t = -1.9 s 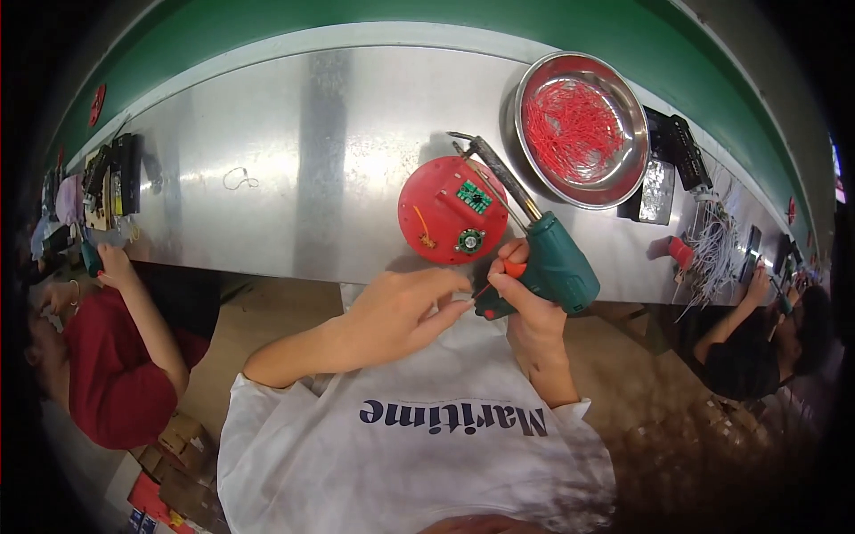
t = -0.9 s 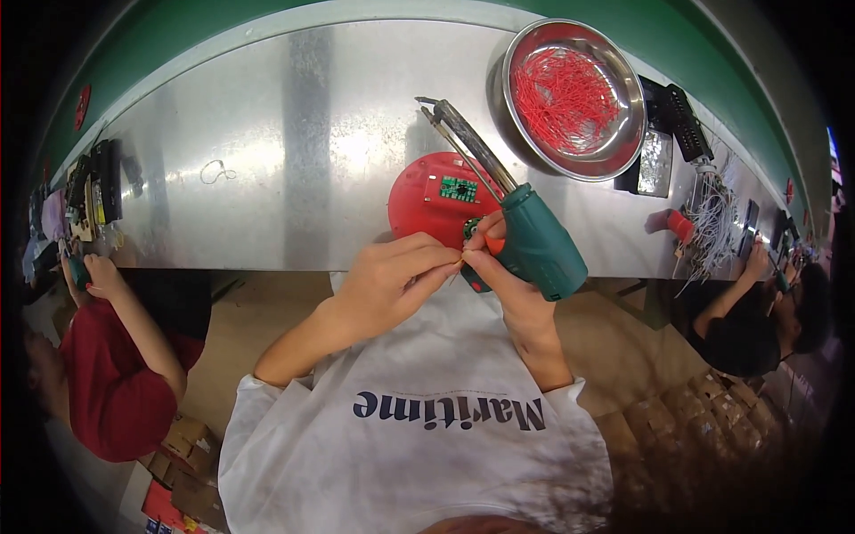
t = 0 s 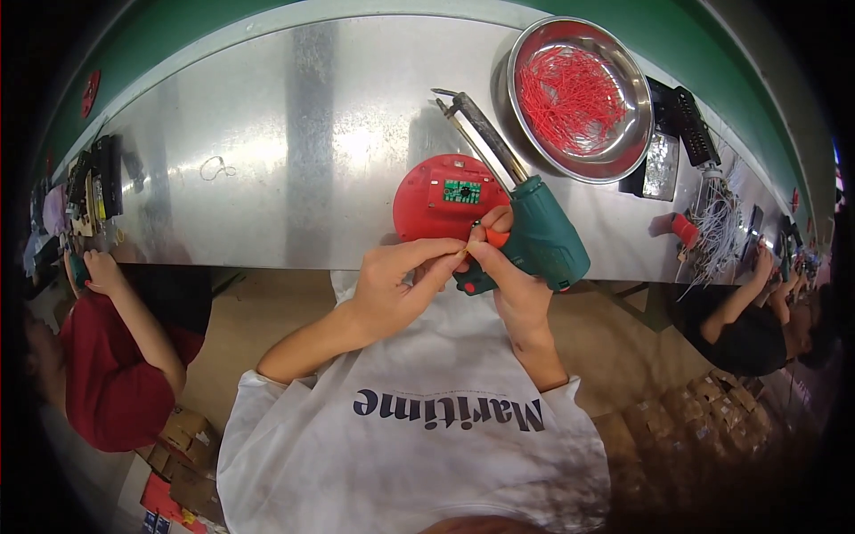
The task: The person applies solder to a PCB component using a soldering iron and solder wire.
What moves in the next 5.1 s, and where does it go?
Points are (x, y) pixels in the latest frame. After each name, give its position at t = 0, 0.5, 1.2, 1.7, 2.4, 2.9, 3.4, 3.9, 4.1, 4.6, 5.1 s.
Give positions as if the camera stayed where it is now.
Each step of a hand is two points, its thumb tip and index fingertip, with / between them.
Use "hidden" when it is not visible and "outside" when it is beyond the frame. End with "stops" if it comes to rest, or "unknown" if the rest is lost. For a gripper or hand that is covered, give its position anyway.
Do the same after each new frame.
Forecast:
teal soldering gun: (542, 230) (551, 240) (543, 235) (542, 234) (545, 226) (540, 224) (579, 271) (577, 294) (577, 294) (575, 300) (604, 287)
left hand: (450, 259)/(460, 246) (445, 247)/(452, 244) (448, 258)/(451, 249) (464, 271)/(466, 258) (460, 260)/(467, 246) (459, 261)/(463, 246) (450, 224)/(450, 216) stops
right hand: (474, 249)/(495, 224) (485, 260)/(508, 237) (477, 257)/(500, 227) (474, 251)/(496, 228) (487, 248)/(499, 225) (480, 244)/(494, 223) (533, 280)/(540, 259) (536, 304)/(539, 293) (535, 304)/(538, 294) (533, 304)/(540, 292) (575, 300)/(567, 284)

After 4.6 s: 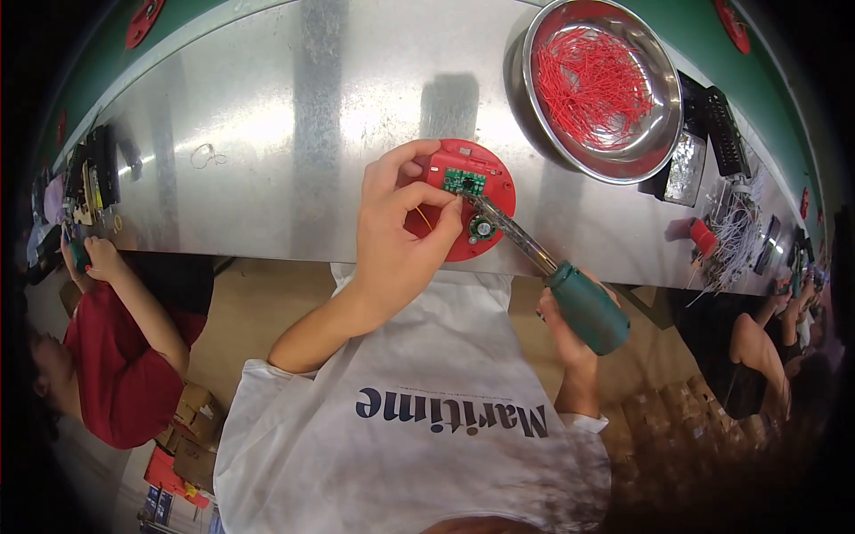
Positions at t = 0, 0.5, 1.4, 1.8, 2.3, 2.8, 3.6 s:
teal soldering gun: (583, 303) (614, 292) (698, 360) (695, 323) (637, 289) (634, 283) (631, 283)
red disc with circuit board: (144, 19) (144, 19) (144, 19) (144, 19) (144, 19) outside (457, 159)
left hand: (451, 206)/(451, 204) (454, 211)/(449, 207) (442, 212)/(437, 203) (438, 204)/(449, 148) outside outside (547, 138)/(539, 95)
right hand: (539, 302)/(547, 291) (583, 303)/(576, 284) (681, 346)/(679, 331) (684, 307)/(682, 293) (617, 287)/(609, 269) stops

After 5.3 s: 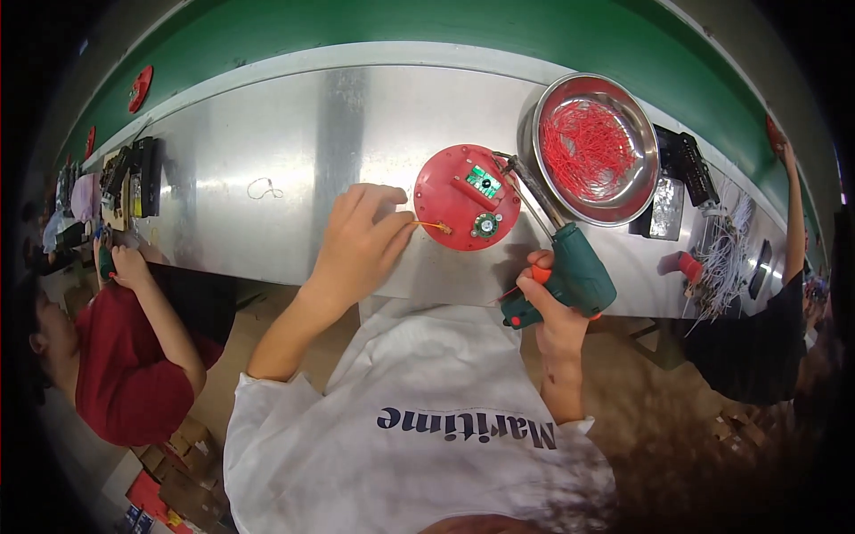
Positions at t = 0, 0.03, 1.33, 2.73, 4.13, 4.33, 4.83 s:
teal soldering gun: (580, 267) (579, 267) (539, 271) (581, 289) (579, 322) (604, 317) (615, 313)
red disc with circuit board: (466, 198) (466, 197) (453, 242) (457, 240) (458, 239) (458, 234) (472, 231)
left hand: (414, 225)/(415, 212) (410, 224)/(413, 213) (473, 305)/(476, 291) (456, 254)/(456, 249) (457, 250)/(453, 250) (455, 250)/(451, 250) (448, 253)/(446, 244)
right hand: (521, 283)/(542, 256) (522, 283)/(542, 256) (485, 282)/(498, 249) (542, 297)/(544, 282) (539, 331)/(543, 320) (577, 332)/(569, 316) (593, 324)/(581, 309)

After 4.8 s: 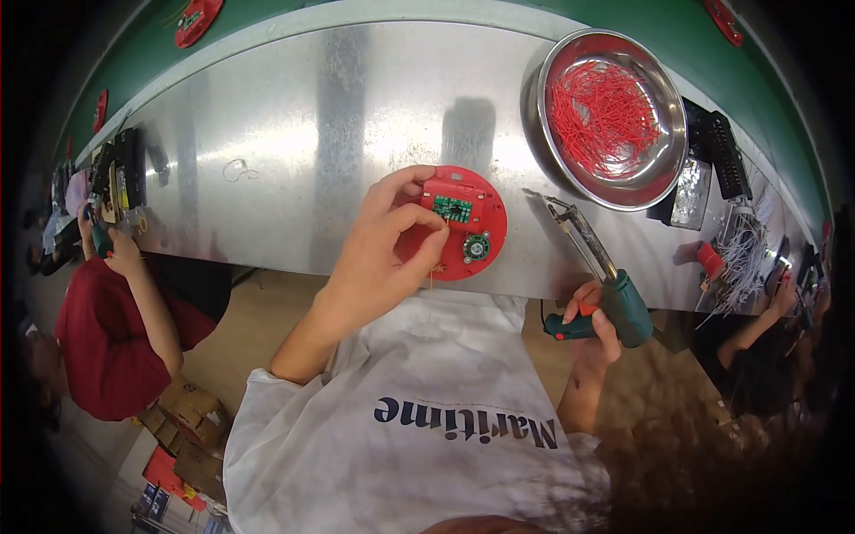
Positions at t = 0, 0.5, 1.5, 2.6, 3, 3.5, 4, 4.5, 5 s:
teal soldering gun: (624, 306) (626, 307) (632, 307) (614, 271) (593, 249) (598, 247) (598, 246) (615, 251) (609, 254)
red disc with circuit board: (449, 223) (422, 83) outside stops
red disc with circuit board: (198, 19) (198, 19) (198, 19) (198, 19) (198, 19) (198, 19) (198, 19) (198, 19) (448, 170)
short red wire: hidden hidden hidden (527, 264) (503, 266) (509, 267) (511, 266) (523, 269) (520, 271)
left hand: (436, 234)/(434, 224) (411, 106)/(384, 50) (497, 164)/(544, 149) (501, 277)/(495, 273) (483, 283)/(480, 278) (482, 283)/(479, 281) (487, 280)/(484, 275) (492, 198)/(478, 168) (487, 207)/(487, 196)
right hand: (599, 316)/(587, 297) (601, 314)/(591, 297) (612, 312)/(603, 295) (547, 277)/(570, 248) (524, 259)/(548, 233) (532, 257)/(554, 228) (529, 257)/(554, 226) (545, 259)/(573, 233) (538, 262)/(568, 236)

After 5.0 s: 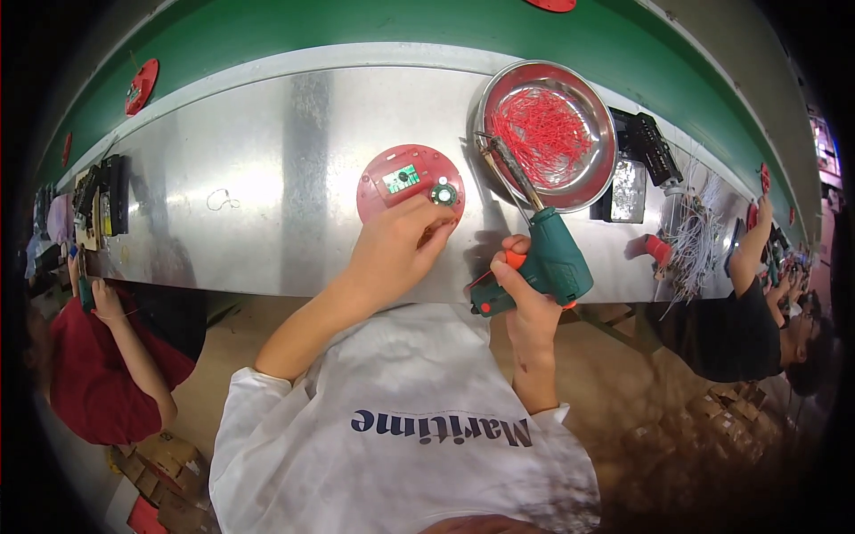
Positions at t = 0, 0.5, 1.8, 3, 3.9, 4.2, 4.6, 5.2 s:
teal soldering gun: (558, 252) (517, 248) (498, 251) (493, 249) (503, 248) (502, 243) (502, 248) (543, 278)
red disc with circuit board: (410, 196) (403, 235) (403, 239) stops
short red wire: (480, 278) hidden hidden (431, 306) (431, 305) (430, 304) hidden hidden
left hand: (446, 224)/(445, 214) (409, 284)/(414, 272) (425, 287)/(428, 273) (422, 291)/(422, 278) (425, 287)/(424, 274) (426, 285)/(423, 271) (421, 283)/(424, 270) (403, 252)/(401, 248)
right hand: (495, 269)/(519, 242) (455, 272)/(472, 245) (439, 271)/(451, 243) (436, 275)/(447, 247) (440, 273)/(456, 247) (442, 269)/(459, 243) (439, 271)/(456, 245) (492, 295)/(504, 269)

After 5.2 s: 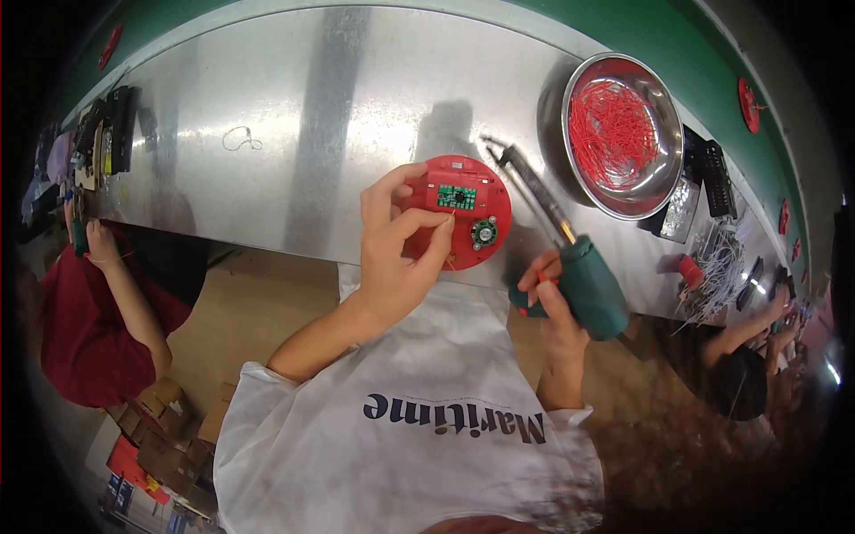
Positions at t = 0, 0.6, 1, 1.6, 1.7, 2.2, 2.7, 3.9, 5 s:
teal soldering gun: (590, 282) (578, 300) (580, 303) (572, 310) (577, 307) (614, 312) (619, 317) (615, 312) (622, 311)
red disc with circuit board: (454, 212) (454, 213) (454, 212) (454, 212) (454, 212) (447, 214) (440, 215) outside outside
red disc with circuit board: hidden hidden hidden hidden hidden hidden hidden (593, 11) (455, 195)
left hand: (446, 225)/(445, 220) (449, 223)/(444, 223) (449, 222)/(445, 224) (448, 222)/(444, 221) (447, 222)/(442, 223) (442, 223)/(438, 220) (430, 224)/(435, 221) (575, 29)/(612, 32) (597, 131)/(589, 116)
right hand: (535, 288)/(553, 265) (535, 310)/(540, 296) (537, 312)/(544, 296) (537, 307)/(543, 295) (538, 311)/(543, 296) (582, 321)/(578, 298) (590, 324)/(586, 302) (593, 314)/(588, 297) (603, 310)/(596, 293)

